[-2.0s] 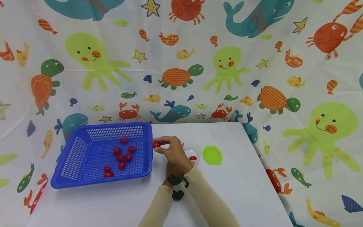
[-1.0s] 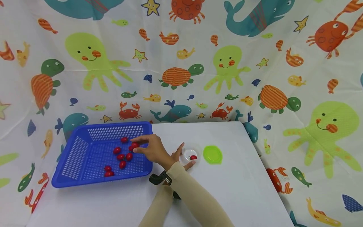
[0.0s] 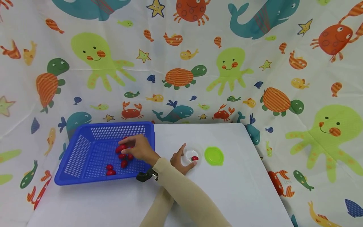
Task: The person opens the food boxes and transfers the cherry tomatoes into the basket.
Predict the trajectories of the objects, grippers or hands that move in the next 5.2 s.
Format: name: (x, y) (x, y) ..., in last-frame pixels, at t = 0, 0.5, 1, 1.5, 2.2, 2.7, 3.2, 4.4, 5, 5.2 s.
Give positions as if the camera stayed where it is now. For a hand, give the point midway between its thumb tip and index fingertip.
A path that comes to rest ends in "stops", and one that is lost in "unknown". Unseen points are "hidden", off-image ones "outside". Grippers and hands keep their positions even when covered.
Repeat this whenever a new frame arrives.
red cherry tomato: (122, 148) (121, 148) (124, 151) (126, 154) (129, 166) stops
red cherry tomato: (195, 158) (195, 158) (195, 158) (195, 158) (195, 158) (195, 158) (195, 158) hidden (189, 154) (190, 152)
right hand: (116, 149) (116, 150) (119, 153) (122, 157) (123, 146) (152, 131) (175, 137) (183, 155) stops

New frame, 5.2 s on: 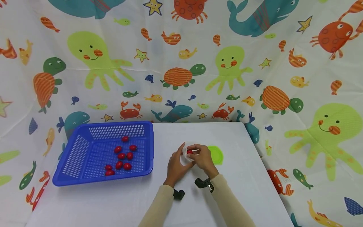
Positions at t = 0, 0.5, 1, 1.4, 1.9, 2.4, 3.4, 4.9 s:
red cherry tomato: (189, 152) (189, 146) (183, 145) (179, 145) (168, 145) (158, 145) (139, 147) (120, 147)
right hand: (184, 152) (184, 146) (178, 144) (173, 145) (162, 144) (151, 144) (130, 148) (113, 149)

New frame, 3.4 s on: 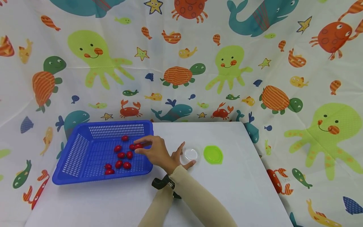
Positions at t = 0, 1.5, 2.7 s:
red cherry tomato: (138, 146) (120, 146) hidden
right hand: (130, 147) (112, 148) unknown

